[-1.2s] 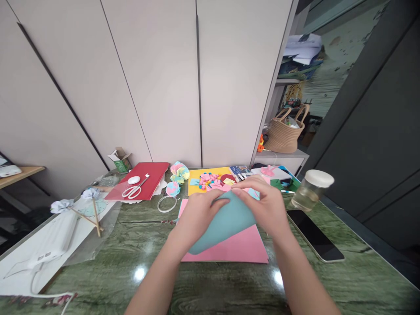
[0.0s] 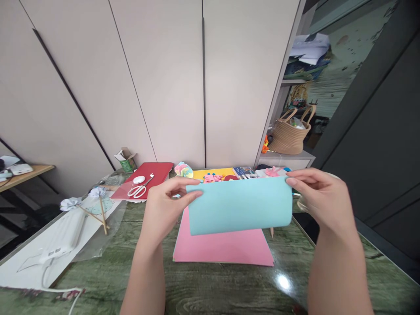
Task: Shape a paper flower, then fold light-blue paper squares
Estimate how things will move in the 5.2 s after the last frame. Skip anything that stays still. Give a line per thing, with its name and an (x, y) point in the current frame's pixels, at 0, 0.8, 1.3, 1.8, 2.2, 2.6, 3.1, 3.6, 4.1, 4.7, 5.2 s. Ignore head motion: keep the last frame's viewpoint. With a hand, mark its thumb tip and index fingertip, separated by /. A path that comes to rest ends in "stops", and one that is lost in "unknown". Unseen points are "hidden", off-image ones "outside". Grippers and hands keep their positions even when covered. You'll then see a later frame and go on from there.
light-blue paper sheet: (240, 206) (241, 207) (240, 206) (239, 206) (237, 206) (224, 221) (227, 225) (227, 226) (222, 225) (225, 226) (227, 229)
left hand: (200, 192)/(197, 184) (201, 192)/(199, 185) (200, 189)/(197, 183) (199, 189)/(196, 181) (201, 187)/(198, 180) (205, 203)/(202, 200) (205, 211)/(205, 206) (209, 214)/(210, 215) (211, 246)/(212, 215) (210, 254)/(215, 215) (208, 250)/(216, 215)
right hand: (287, 180)/(288, 176) (288, 181)/(288, 177) (287, 183)/(288, 179) (287, 184)/(288, 180) (279, 185)/(280, 180) (245, 204)/(243, 201) (247, 209)/(241, 209) (245, 209)/(241, 209) (224, 235)/(220, 230) (219, 265)/(224, 248) (249, 258)/(254, 259)

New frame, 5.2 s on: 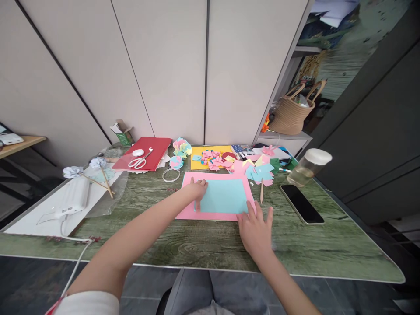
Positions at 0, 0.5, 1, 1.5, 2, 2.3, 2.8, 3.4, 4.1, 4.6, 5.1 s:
light-blue paper sheet: (222, 196) (221, 197) (223, 195) (222, 196) (220, 196) (222, 197) (221, 189) (222, 194) (219, 214) (224, 219) (226, 217)
left hand: (205, 212)/(212, 185) (199, 211)/(212, 187) (200, 212)/(213, 187) (196, 213)/(211, 186) (192, 212)/(199, 186) (208, 212)/(217, 201) (218, 200)/(221, 199) (217, 196)/(218, 199) (212, 191)/(211, 194) (216, 194)/(216, 196) (209, 189)/(210, 192)
right hand: (240, 216)/(244, 218) (248, 217)/(250, 219) (207, 216)/(209, 207) (242, 218)/(244, 213) (249, 221)/(245, 214) (249, 218)/(246, 215) (228, 200)/(225, 200) (229, 197)/(228, 201) (241, 184)/(237, 184) (224, 195)/(221, 198) (229, 193)/(226, 197)

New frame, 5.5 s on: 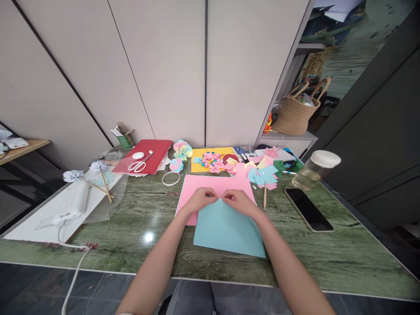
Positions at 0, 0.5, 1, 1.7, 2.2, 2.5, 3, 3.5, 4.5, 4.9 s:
light-blue paper sheet: (227, 227) (217, 222) (216, 219) (216, 229) (229, 213) (227, 211) (229, 219) (225, 217) (216, 210) (218, 208)
left hand: (217, 198)/(218, 200) (208, 193)/(208, 195) (205, 192)/(205, 194) (216, 201)/(216, 203) (194, 191)/(194, 195) (204, 186)/(206, 186) (216, 195)/(219, 195) (214, 195)/(218, 195) (206, 186)/(208, 187) (204, 185)/(205, 185)
right hand: (227, 200)/(223, 203) (239, 198)/(240, 202) (240, 193)/(236, 193) (224, 199)/(222, 201) (244, 189)/(242, 191) (241, 189)/(240, 191) (232, 195)/(228, 192) (235, 196)/(233, 193) (243, 194)/(239, 196) (241, 187)/(239, 184)

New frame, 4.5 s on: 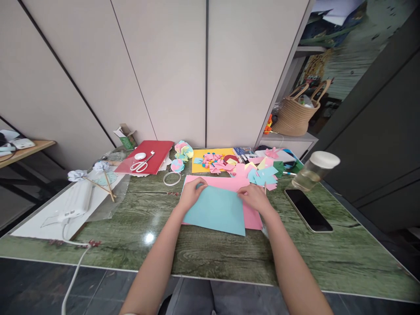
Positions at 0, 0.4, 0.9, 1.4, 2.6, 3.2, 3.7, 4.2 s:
light-blue paper sheet: (216, 209) (218, 207) (218, 217) (226, 209) (229, 221) (225, 209) (224, 208) (220, 221)
left hand: (207, 186)/(208, 187) (205, 184)/(206, 185) (219, 194)/(221, 194) (204, 189)/(206, 192) (217, 191)/(219, 192) (209, 186)/(210, 186) (207, 186)/(209, 186) (217, 196)/(219, 196)
right hand: (243, 194)/(239, 196) (241, 187)/(239, 184) (226, 195)/(223, 196) (238, 188)/(235, 189) (232, 193)/(229, 195) (255, 191)/(254, 193) (239, 189)/(236, 188) (225, 195)/(223, 195)

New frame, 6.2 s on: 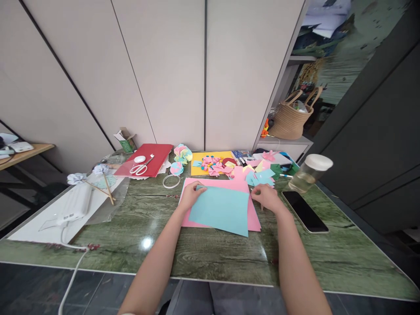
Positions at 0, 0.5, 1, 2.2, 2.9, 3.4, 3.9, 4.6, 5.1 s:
light-blue paper sheet: (220, 209) (221, 207) (216, 223) (224, 215) (221, 219) stops
yellow and blue paper flower: (186, 155) (186, 155) (186, 155) (186, 155) (186, 155) (186, 155) (186, 155) (213, 185) (221, 195)
left hand: (206, 188)/(204, 189) (209, 192)/(208, 184) (217, 198)/(219, 197) (211, 192)/(212, 191) (210, 190)/(211, 191) (199, 190)/(201, 178) (200, 189)/(204, 184) (209, 184)/(211, 185) (220, 192)/(222, 190)
right hand: (254, 194)/(255, 197) (237, 192)/(235, 193) (222, 198)/(222, 199) (233, 194)/(230, 190) (231, 196)/(229, 199) (205, 171)/(205, 172) unknown

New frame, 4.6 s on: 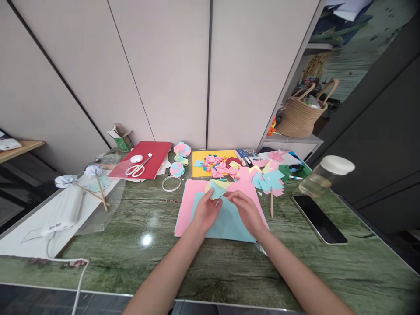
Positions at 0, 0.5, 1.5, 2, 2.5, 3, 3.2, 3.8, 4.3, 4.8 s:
yellow and blue paper flower: (217, 188) (226, 198) (228, 197) (228, 196) (227, 196) (228, 197) (229, 198) (229, 202) stops
left hand: (214, 189)/(216, 190) (227, 198)/(229, 195) (224, 198)/(223, 194) (224, 197)/(222, 195) (225, 198)/(222, 192) (227, 200)/(225, 193) (224, 198)/(224, 195) stops

